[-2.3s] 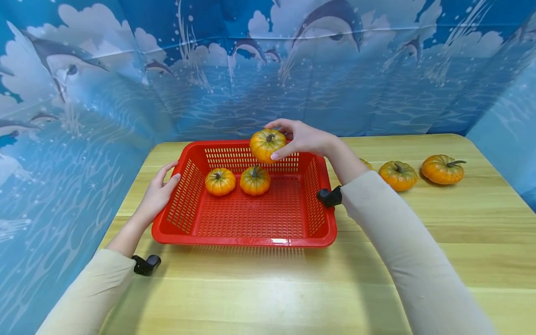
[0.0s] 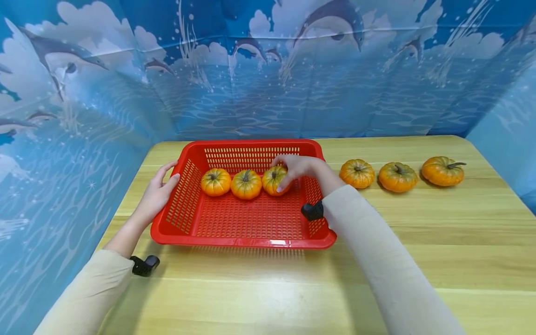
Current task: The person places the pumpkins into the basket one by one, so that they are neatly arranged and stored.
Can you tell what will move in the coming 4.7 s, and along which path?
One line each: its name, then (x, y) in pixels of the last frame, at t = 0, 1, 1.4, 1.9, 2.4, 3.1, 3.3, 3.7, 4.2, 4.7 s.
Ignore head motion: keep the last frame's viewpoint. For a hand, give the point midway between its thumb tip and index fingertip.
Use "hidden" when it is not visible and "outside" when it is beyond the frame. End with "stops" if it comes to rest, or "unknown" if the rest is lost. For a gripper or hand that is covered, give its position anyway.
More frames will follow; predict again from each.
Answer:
right hand: (282, 178) (282, 173) (282, 157) (305, 137) (349, 130) (399, 137) (412, 141) (438, 148) (461, 149) (482, 158)

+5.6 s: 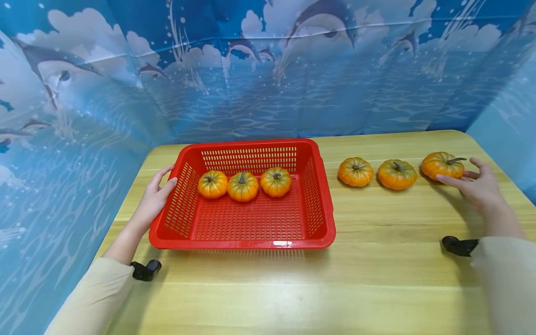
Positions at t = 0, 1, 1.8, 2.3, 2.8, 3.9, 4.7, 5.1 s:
orange pumpkin with long stem: (442, 167) (441, 166) (437, 156) (434, 150) (421, 143) (346, 136) (302, 138) (286, 141)

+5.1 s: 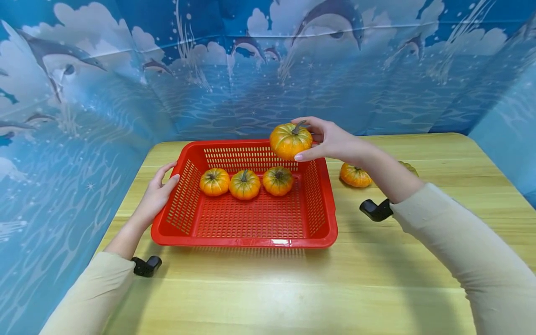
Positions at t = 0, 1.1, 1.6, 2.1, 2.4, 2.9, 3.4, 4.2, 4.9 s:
orange pumpkin with long stem: (291, 141) (249, 154) (229, 168) (215, 186) (210, 194) (212, 207) (210, 216) (204, 216) (205, 217)
right hand: (302, 139) (259, 152) (239, 165) (224, 185) (219, 193) (219, 204) (217, 215) (212, 215) (216, 212)

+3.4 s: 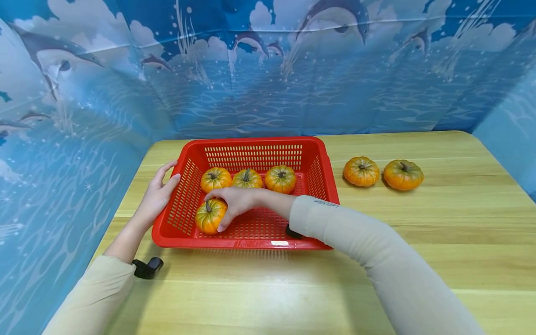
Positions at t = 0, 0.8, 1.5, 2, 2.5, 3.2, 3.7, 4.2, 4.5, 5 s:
right hand: (219, 215) (215, 215) (218, 212) (224, 200) (237, 188) (252, 167) (270, 153) (297, 143) (316, 137) (352, 132)

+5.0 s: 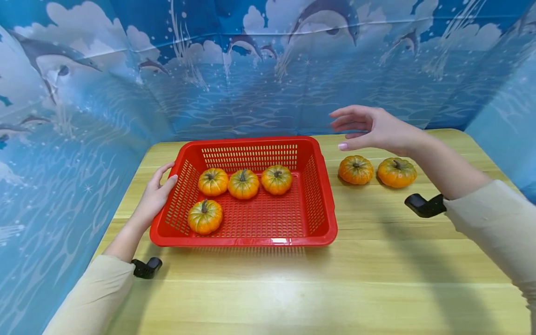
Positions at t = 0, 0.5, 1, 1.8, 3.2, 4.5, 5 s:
orange pumpkin with greenish top: (396, 172) (396, 172) (396, 172) (396, 172) (398, 160) (350, 144) (331, 148)
right hand: (344, 131) (373, 134) (402, 142) (417, 161) (410, 159) (366, 147) (344, 150)

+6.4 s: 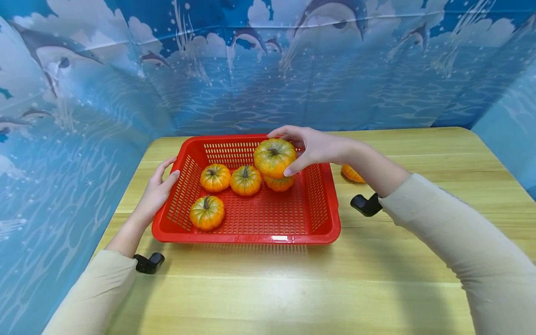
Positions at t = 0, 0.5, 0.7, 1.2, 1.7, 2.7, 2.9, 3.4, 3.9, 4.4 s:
orange pumpkin with greenish top: (275, 157) (260, 162) (253, 165) (240, 173) (236, 187) (242, 210) stops
right hand: (284, 154) (268, 159) (262, 162) (248, 170) (243, 184) (249, 207) (250, 208) (249, 209) (249, 206) (248, 198)

